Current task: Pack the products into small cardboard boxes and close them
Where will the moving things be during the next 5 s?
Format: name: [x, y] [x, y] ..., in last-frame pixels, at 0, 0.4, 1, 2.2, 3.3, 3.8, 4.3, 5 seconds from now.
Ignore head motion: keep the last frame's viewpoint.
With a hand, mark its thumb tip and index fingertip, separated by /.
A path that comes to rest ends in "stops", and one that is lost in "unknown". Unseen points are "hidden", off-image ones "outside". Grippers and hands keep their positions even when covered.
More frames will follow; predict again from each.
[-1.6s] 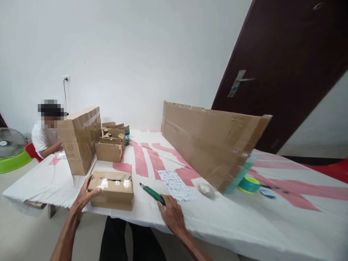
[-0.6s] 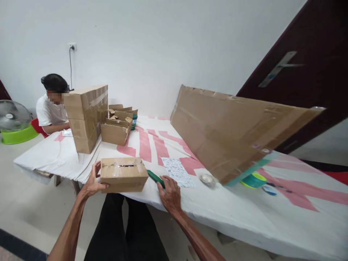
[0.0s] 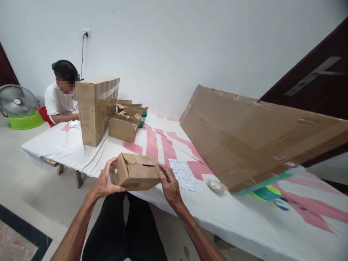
small cardboard box: [136, 172] [140, 174] [132, 174] [136, 179] [136, 179] [135, 178] [133, 176] [129, 171]
green utility knife: [167, 176] [170, 176] [170, 176] [157, 162] [137, 159] [141, 157] [160, 158] [159, 177]
left hand: [125, 190]/[117, 159] [122, 191]/[120, 163] [117, 187]/[110, 170] [121, 181]/[119, 166] [121, 181]/[119, 164] [120, 178]/[118, 163] [119, 174]/[116, 158] [114, 173]/[111, 152]
right hand: [160, 172]/[157, 165] [161, 174]/[161, 167] [157, 177]/[157, 168] [159, 164]/[156, 165] [139, 160]/[139, 161] [147, 157]/[148, 158] [168, 158]/[168, 160] [164, 181]/[161, 173]

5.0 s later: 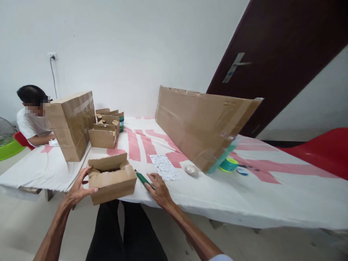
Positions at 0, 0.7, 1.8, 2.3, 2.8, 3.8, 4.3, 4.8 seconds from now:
small cardboard box: [112, 181] [110, 180] [111, 170] [112, 177] [112, 182] [115, 182] [117, 181] [118, 181]
green utility knife: [143, 179] hidden hidden [148, 186] stops
yellow snack box: hidden [113, 176] [113, 176] [113, 176] [113, 174] [112, 172] [118, 158] [120, 162]
left hand: [97, 187]/[93, 167] [89, 176]/[93, 167] unknown
right hand: [148, 181]/[144, 175] [131, 181]/[128, 183] [118, 170]/[118, 167] [128, 161]/[128, 162] unknown

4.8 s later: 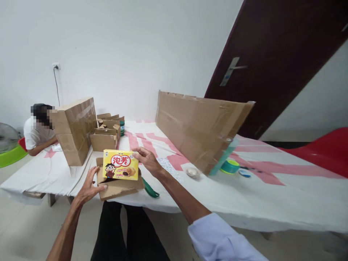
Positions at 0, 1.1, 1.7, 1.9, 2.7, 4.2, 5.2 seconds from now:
yellow snack box: [121, 165] [109, 160] [112, 154] [112, 154] [111, 147] [153, 149] [112, 148]
left hand: [106, 185]/[100, 167] [101, 168]/[98, 159] [104, 160]/[105, 155] [106, 159]/[105, 155] [104, 153]/[104, 150] [109, 192]/[105, 172] [112, 194]/[105, 169]
right hand: [132, 154]/[131, 151] [129, 159]/[126, 154] [124, 154]/[123, 155] [124, 154]/[122, 157] [123, 147]/[121, 151] [154, 159]/[157, 156] unknown

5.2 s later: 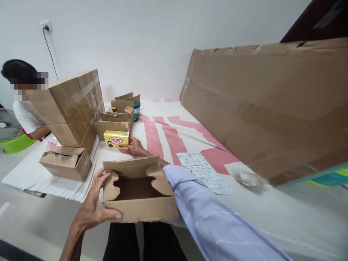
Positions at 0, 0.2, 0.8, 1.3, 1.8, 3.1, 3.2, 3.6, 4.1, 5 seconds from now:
small cardboard box: [139, 194] [137, 191] [141, 212] [146, 189] [139, 204] [128, 202] [128, 199] [127, 179] [116, 155] [110, 147]
green utility knife: [180, 208] [180, 208] [180, 208] [180, 208] [180, 208] [180, 208] [180, 208] [180, 208] [180, 208] [172, 192]
left hand: [122, 216]/[111, 174] [122, 213]/[109, 173] [125, 238]/[107, 182] [128, 217]/[111, 170] [119, 222]/[101, 179] [106, 208]/[98, 166] [106, 207]/[98, 166] [109, 187]/[105, 157] [109, 178]/[104, 177] [119, 156]/[117, 162]

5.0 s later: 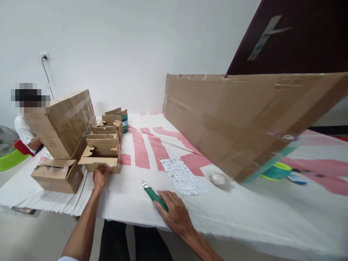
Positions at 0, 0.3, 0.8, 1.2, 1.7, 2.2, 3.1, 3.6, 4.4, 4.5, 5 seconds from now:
small cardboard box: [101, 159] [102, 157] [103, 153] [104, 150] [105, 147] [104, 147] [106, 142] [106, 147] stops
green utility knife: [155, 196] [154, 196] [156, 186] [158, 191] [157, 194] [157, 195] [157, 195] [156, 197] [154, 201] stops
small cardboard box: [57, 175] [57, 175] [57, 175] [57, 175] [57, 175] [57, 175] [57, 175] [57, 175] [57, 175] [60, 178] [76, 182]
small cardboard box: [102, 138] [102, 138] [102, 138] [102, 138] [101, 129] [101, 129] [102, 126] [102, 130] stops
right hand: [157, 200]/[156, 194] [157, 201]/[156, 196] [148, 196]/[156, 191] [155, 199]/[156, 191] stops

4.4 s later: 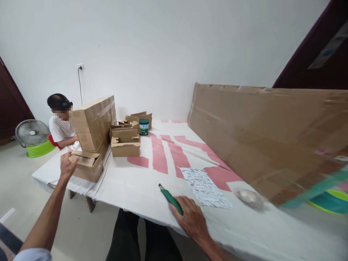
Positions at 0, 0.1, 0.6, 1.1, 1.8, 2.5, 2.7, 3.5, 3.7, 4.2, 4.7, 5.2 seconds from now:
green utility knife: [171, 199] [171, 200] [170, 198] [171, 198] [173, 199] [176, 206] [176, 207] [175, 210] stops
small cardboard box: [87, 165] [85, 166] [98, 171] [128, 182] [134, 187] [141, 193] [142, 193] [146, 193] [148, 193] [156, 196] [154, 196] [148, 194]
left hand: [80, 157]/[75, 153] [74, 156]/[68, 154] [87, 164]/[82, 162] [115, 180]/[108, 171] [119, 193]/[114, 171] [121, 203]/[116, 181] [121, 204]/[117, 183] [127, 211]/[123, 175] [130, 218]/[124, 174] [139, 232]/[131, 178] [134, 219]/[128, 176] [132, 216]/[124, 174]
right hand: [172, 203]/[172, 201] [172, 203]/[172, 200] [172, 202]/[172, 200] [173, 202]/[172, 199] [173, 201]/[172, 199] [173, 203]/[172, 199] [174, 203]/[173, 199] [178, 199]/[175, 195] [176, 198]/[173, 195] [174, 200]/[174, 204] [183, 190]/[178, 188] [173, 189]/[170, 183]

